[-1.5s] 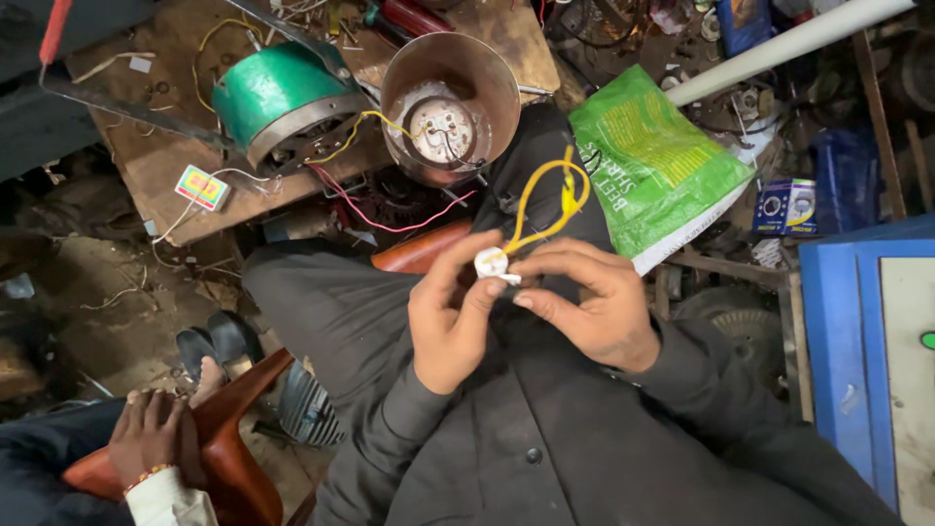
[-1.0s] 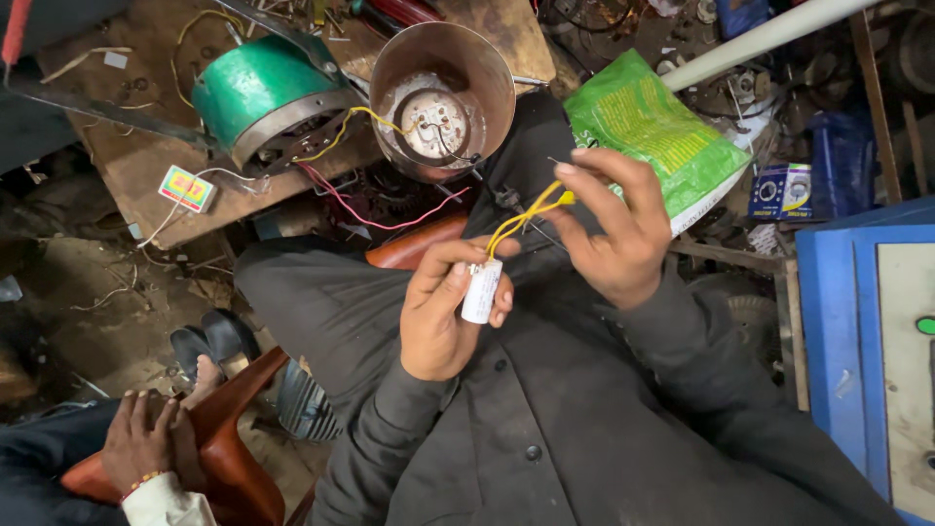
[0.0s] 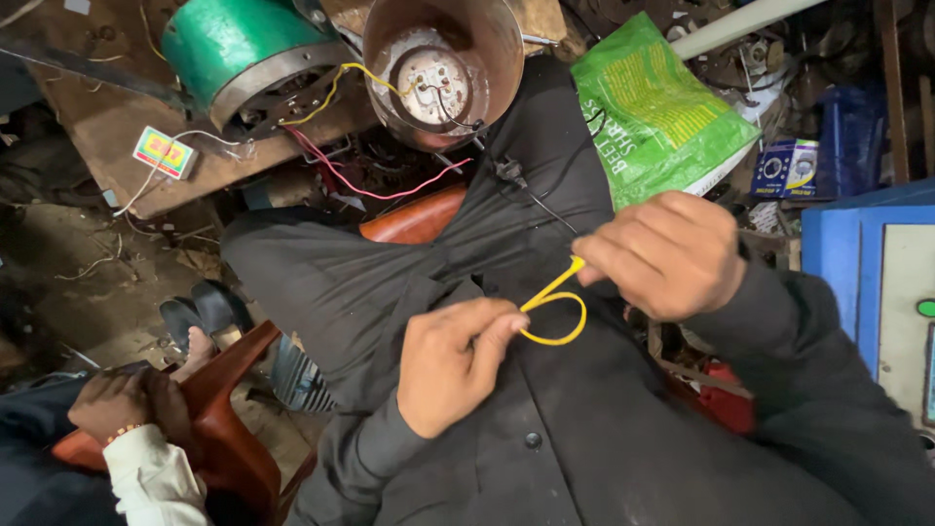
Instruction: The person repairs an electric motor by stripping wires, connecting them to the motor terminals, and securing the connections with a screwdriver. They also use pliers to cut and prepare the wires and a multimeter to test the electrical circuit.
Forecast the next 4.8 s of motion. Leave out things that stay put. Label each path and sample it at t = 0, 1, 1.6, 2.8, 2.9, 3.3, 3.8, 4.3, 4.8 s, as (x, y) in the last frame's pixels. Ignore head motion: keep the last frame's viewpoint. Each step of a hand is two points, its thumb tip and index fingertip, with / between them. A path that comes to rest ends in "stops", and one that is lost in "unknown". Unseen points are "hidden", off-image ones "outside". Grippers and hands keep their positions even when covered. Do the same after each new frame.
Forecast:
white capacitor with yellow leads: (504, 319) (470, 326) (415, 292) (441, 291) (441, 292) (437, 292) (438, 284) (490, 289) (475, 255)
small yellow wire scrap: (579, 264) hidden (506, 238) stops
left hand: (518, 315)/(518, 318) (472, 320)/(485, 326) (446, 266)/(456, 245) (474, 272)/(488, 253) (477, 272)/(490, 256) (473, 267)/(488, 255) (470, 258)/(486, 248) (499, 271)/(523, 257) (462, 246)/(488, 200)
right hand: (575, 256)/(586, 235) (603, 274)/(568, 265) (578, 190)/(569, 149) (603, 146)/(599, 131) (604, 145)/(600, 131) (611, 145)/(601, 133) (548, 204)/(526, 178) (528, 219)/(523, 209) (571, 145)/(558, 140)

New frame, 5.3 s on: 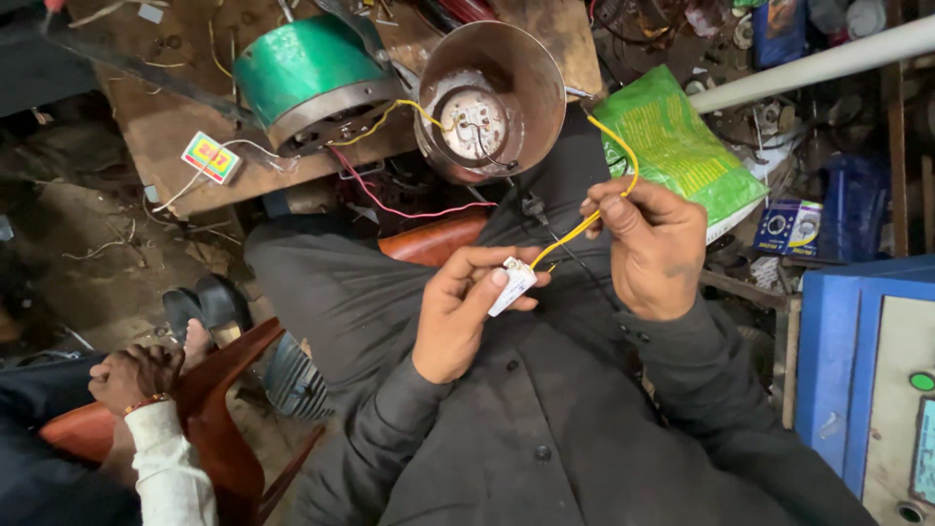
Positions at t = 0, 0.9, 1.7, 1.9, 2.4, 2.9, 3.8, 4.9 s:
white capacitor with yellow leads: (511, 285) (495, 291) (518, 311) (503, 298) (507, 301) (502, 245) (525, 243) (517, 269)
left hand: (500, 270)/(515, 253) (483, 270)/(493, 244) (516, 302)/(531, 276) (498, 285)/(498, 265) (504, 292)/(504, 283) (484, 235)/(492, 219) (518, 244)/(519, 218) (531, 241)/(522, 229)
right hand: (609, 200)/(599, 192) (587, 242)/(585, 230) (588, 257)/(584, 243) (594, 251)/(593, 238) (596, 249)/(592, 236) (544, 276)/(561, 257) (536, 243)/(551, 223) (543, 262)/(550, 244)

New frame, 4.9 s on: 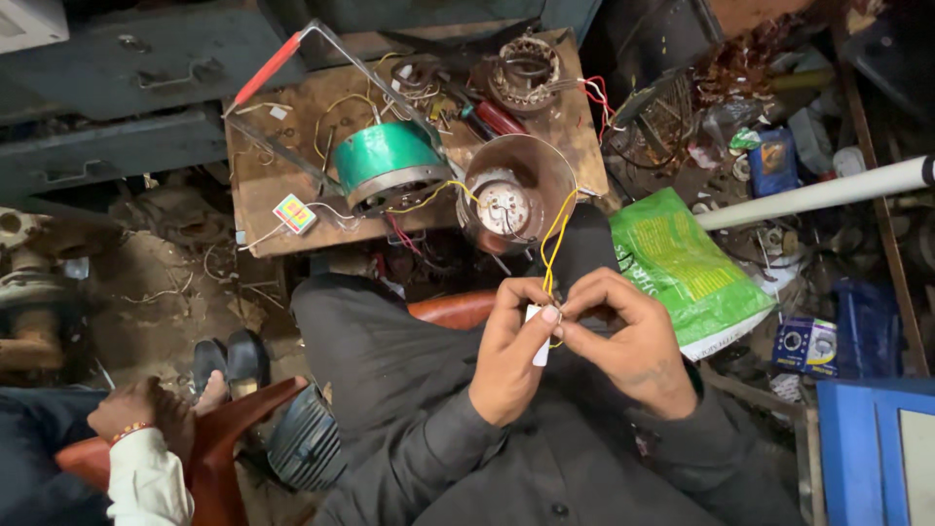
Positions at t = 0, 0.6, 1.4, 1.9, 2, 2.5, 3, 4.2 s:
white capacitor with yellow leads: (539, 333) (545, 337) (536, 342) (545, 338) (545, 336) (504, 351) (482, 389) (461, 297)
left hand: (552, 311)/(545, 301) (563, 318)/(554, 299) (542, 327)/(539, 290) (548, 321)/(545, 280) (549, 320)/(546, 279) (504, 357)/(484, 279) (474, 343)/(492, 321) (465, 288)/(474, 264)
right hand: (561, 328)/(568, 314) (574, 341)/(578, 323) (561, 333)/(559, 305) (563, 333)/(573, 316) (564, 330)/(571, 313) (625, 208)/(633, 197) (569, 156)/(564, 140) (479, 119)/(487, 99)

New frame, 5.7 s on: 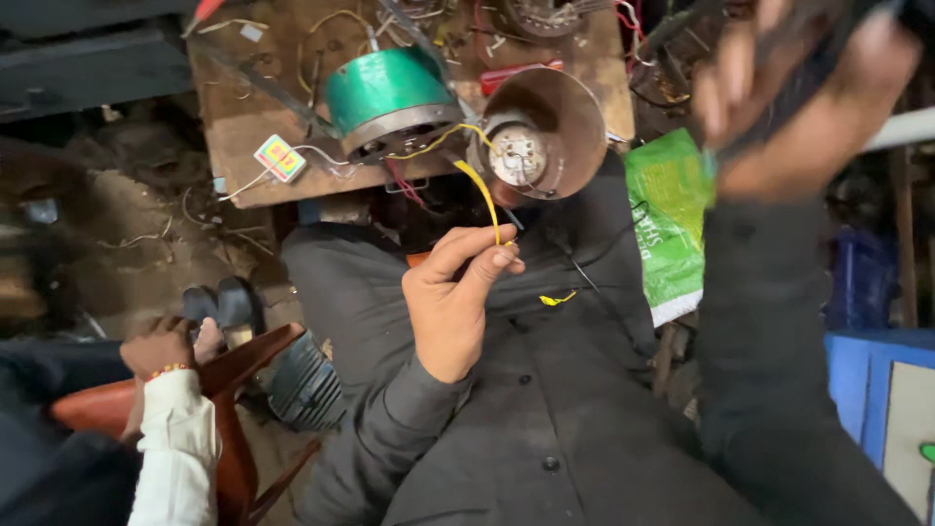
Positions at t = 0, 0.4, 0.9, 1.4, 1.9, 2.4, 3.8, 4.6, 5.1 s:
white capacitor with yellow leads: (494, 256) (547, 271) (527, 296) (534, 287) (531, 290) (555, 291) (524, 278) (523, 262) (531, 273)
black and teal pliers: (782, 95) (625, 306) (619, 307) (620, 313) (614, 314) (621, 313) (673, 261) (640, 111) (607, 97)
left hand: (506, 251)/(508, 229) (559, 262)/(566, 244) (573, 282)/(576, 265) (558, 287)/(549, 273) (567, 292)/(559, 281) (574, 298)/(566, 279) (561, 260)/(535, 257) (540, 260)/(520, 219) (539, 254)/(534, 239)
right hand: (740, 85)/(748, 35) (618, 349)/(597, 320) (624, 340)/(604, 314) (621, 338)/(604, 296) (624, 336)/(612, 296) (619, 333)/(610, 302) (629, 305)/(617, 267) (636, 145)/(646, 129) (595, 121)/(615, 91)

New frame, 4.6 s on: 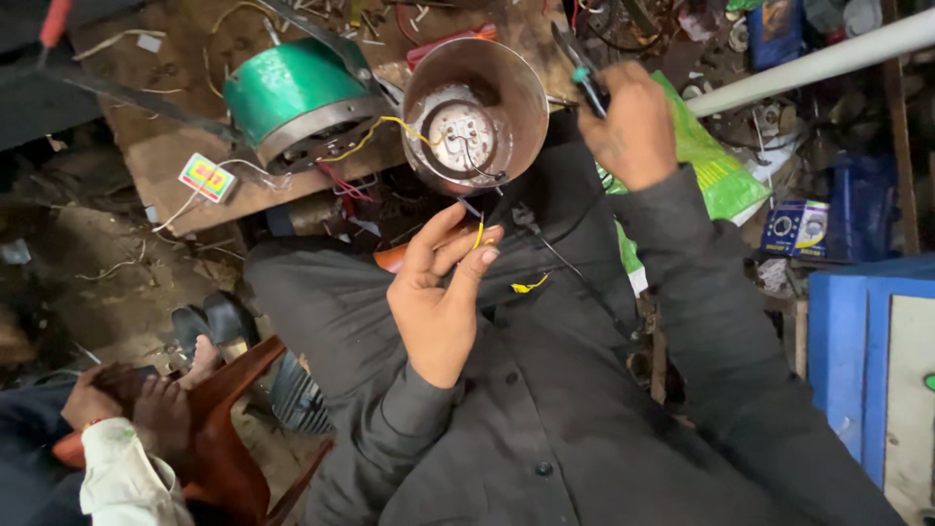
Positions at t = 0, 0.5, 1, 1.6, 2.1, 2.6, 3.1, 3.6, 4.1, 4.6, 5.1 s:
white capacitor with yellow leads: (470, 256) (483, 264) (508, 281) (535, 301) (530, 307) (551, 261) (565, 295) (562, 287) (544, 297) (526, 298) (506, 281)
black and teal pliers: (580, 70) (545, 58) (569, 89) stops
left hand: (488, 251)/(462, 209) (487, 244)/(482, 228) (526, 271)/(531, 256) (529, 277)/(551, 254) (549, 304)/(544, 298) (559, 290)/(568, 275) (580, 311)/(574, 303) (580, 284)/(594, 266) (563, 259)/(571, 245) (533, 264)/(517, 220) (498, 257)/(500, 247)
right hand: (588, 106)/(598, 86) (543, 85)/(560, 49) (547, 274)/(546, 254) (574, 290)/(588, 279) (567, 308)/(586, 304) (572, 263)/(600, 282) (602, 263)/(606, 240) (617, 256)/(622, 255) (618, 255)/(595, 245) (534, 271)/(515, 264) (516, 281)/(504, 269)

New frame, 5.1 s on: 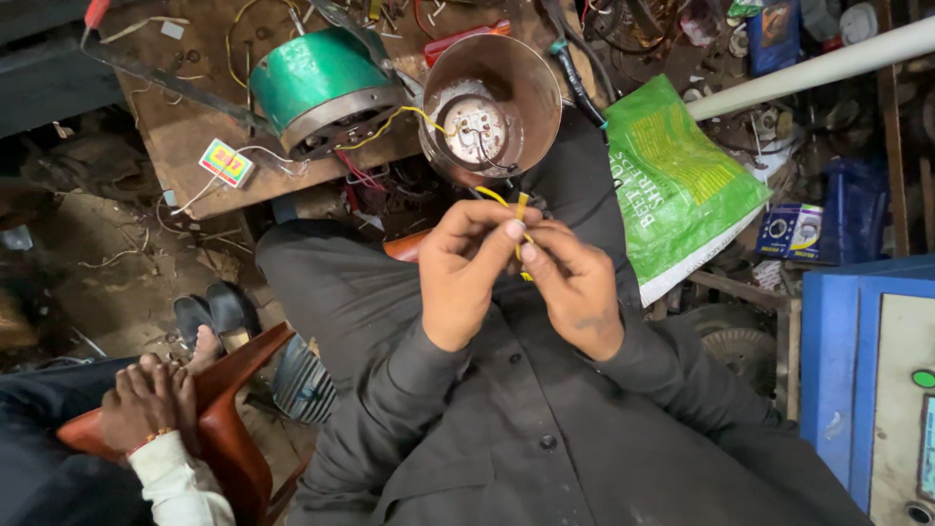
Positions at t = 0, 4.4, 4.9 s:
white capacitor with yellow leads: (517, 251) outside (366, 182)
left hand: (510, 226)/(512, 216) outside (311, 151)/(313, 129)

